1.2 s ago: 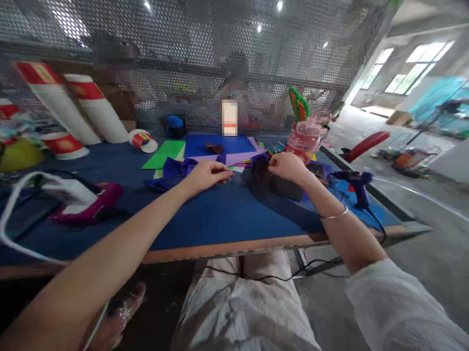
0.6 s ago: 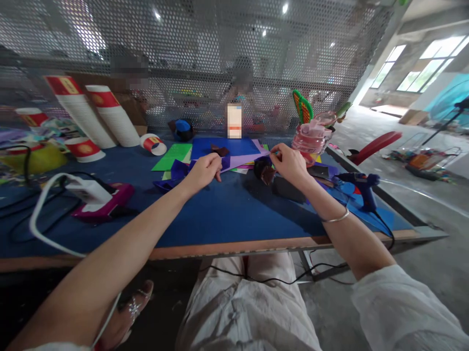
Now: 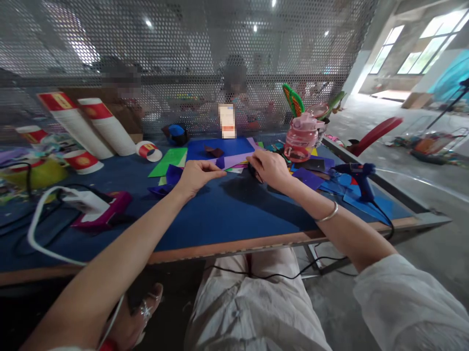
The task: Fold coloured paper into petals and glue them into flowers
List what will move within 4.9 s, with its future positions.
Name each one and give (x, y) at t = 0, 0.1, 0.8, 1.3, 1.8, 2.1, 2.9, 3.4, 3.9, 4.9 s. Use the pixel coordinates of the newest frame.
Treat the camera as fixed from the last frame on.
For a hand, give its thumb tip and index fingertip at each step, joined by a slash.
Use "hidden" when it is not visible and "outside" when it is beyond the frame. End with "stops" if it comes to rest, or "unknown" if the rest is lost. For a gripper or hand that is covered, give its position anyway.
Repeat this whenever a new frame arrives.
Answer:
brown folded paper petal: (214, 152) (214, 152) (214, 152) (214, 152) (212, 148) (212, 148) (243, 176) (232, 175) (231, 179) (233, 173)
left hand: (228, 175)/(221, 173) (232, 176)/(218, 177) (227, 179)/(231, 177) (218, 162)/(216, 174) (211, 153)/(214, 147) (213, 151)/(210, 152) (227, 177)/(242, 171) (225, 168)/(230, 173) (229, 177)/(233, 180) (237, 179)/(240, 173)
right hand: (248, 158)/(252, 164) (245, 161)/(252, 171) (246, 177)/(230, 170) (239, 173)/(235, 171) (237, 175)/(232, 172) (238, 183)/(228, 175) (240, 181)/(235, 174) (232, 180)/(234, 171) (233, 174)/(236, 174) (239, 170)/(249, 180)

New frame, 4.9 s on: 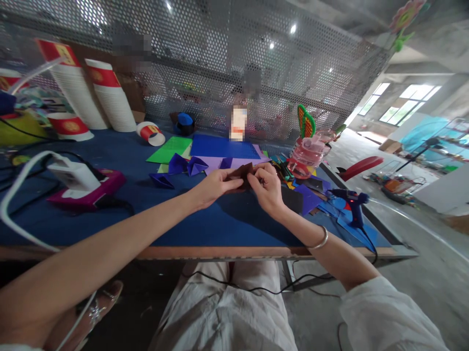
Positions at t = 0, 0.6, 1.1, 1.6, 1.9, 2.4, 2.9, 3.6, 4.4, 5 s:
left hand: (249, 184)/(251, 178) (234, 185)/(243, 173) (231, 185)/(239, 160) (237, 185)/(242, 183) (233, 187)/(240, 185) (232, 184)/(236, 182) (235, 184)/(236, 181) (236, 175)/(238, 179) (241, 177)/(243, 182) (240, 178)/(238, 176)
right hand: (249, 175)/(257, 187) (245, 176)/(250, 182) (239, 185)/(237, 181) (243, 183)/(244, 184) (241, 186)/(242, 186) (239, 180)/(242, 181) (241, 181)/(245, 183) (245, 181)/(248, 182) (243, 184)/(246, 185) (241, 179)/(243, 179)

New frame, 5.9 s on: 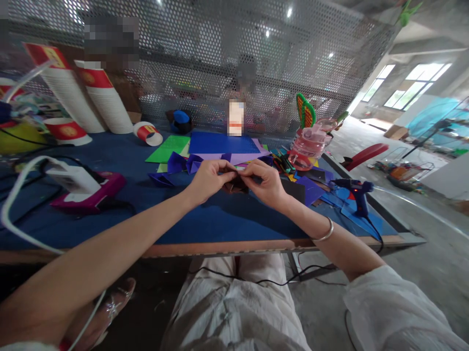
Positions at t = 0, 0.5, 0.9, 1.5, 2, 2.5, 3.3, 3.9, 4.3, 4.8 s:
brown folded paper petal: (236, 182) (237, 183) (237, 185) (238, 187) (236, 189) (237, 188) (239, 173) (239, 183) stops
left hand: (243, 176)/(237, 175) (236, 175)/(237, 175) (235, 175)/(236, 177) (235, 179)/(237, 181) (244, 180)/(236, 182) (238, 178)/(236, 180) (232, 166)/(231, 165) (236, 175)/(234, 177) (233, 169)/(231, 173) (239, 173)/(237, 170)

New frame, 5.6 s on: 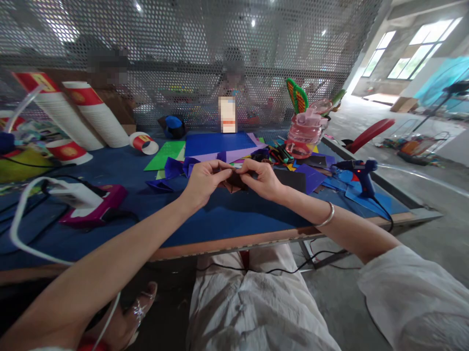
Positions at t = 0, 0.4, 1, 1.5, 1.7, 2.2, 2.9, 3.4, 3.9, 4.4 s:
left hand: (237, 172)/(233, 170) (235, 173)/(230, 171) (230, 171)/(231, 171) (232, 178)/(233, 180) (231, 180)/(232, 179) (223, 168)/(220, 163) (233, 170)/(232, 168) (235, 172)/(233, 169) (237, 173)/(235, 171) (232, 169)/(231, 169)
right hand: (242, 176)/(238, 178) (240, 179)/(232, 180) (234, 172)/(237, 175) (237, 179)/(243, 181) (238, 179)/(240, 181) (232, 176)/(237, 176) (238, 170)/(237, 169) (241, 174)/(237, 175) (243, 175)/(241, 178) (236, 171)/(235, 169)

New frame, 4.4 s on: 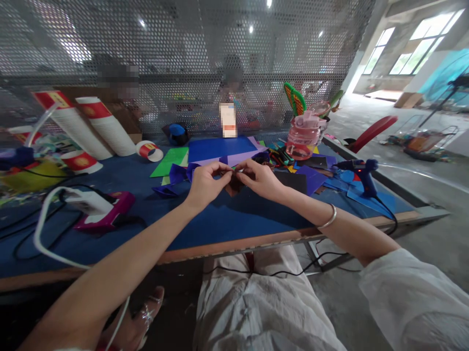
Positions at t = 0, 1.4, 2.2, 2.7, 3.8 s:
left hand: (233, 173)/(232, 172) (242, 171)/(236, 173) (239, 186)/(243, 181) (240, 178)/(242, 175) (239, 177)/(237, 177)

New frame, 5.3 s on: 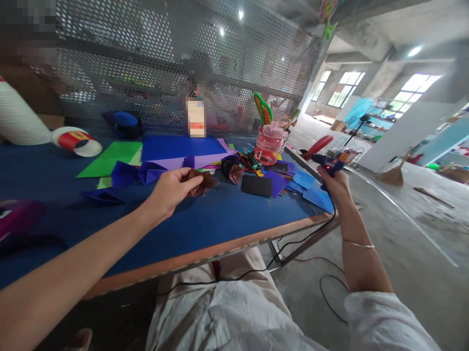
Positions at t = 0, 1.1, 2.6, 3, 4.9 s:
blue hot glue gun: (328, 165) (230, 175) (228, 178) (228, 178) (308, 171)
right hand: (315, 166)/(317, 173) (223, 183)/(229, 181) (224, 187)/(231, 184) (225, 187)/(233, 185) (302, 178)/(307, 178)

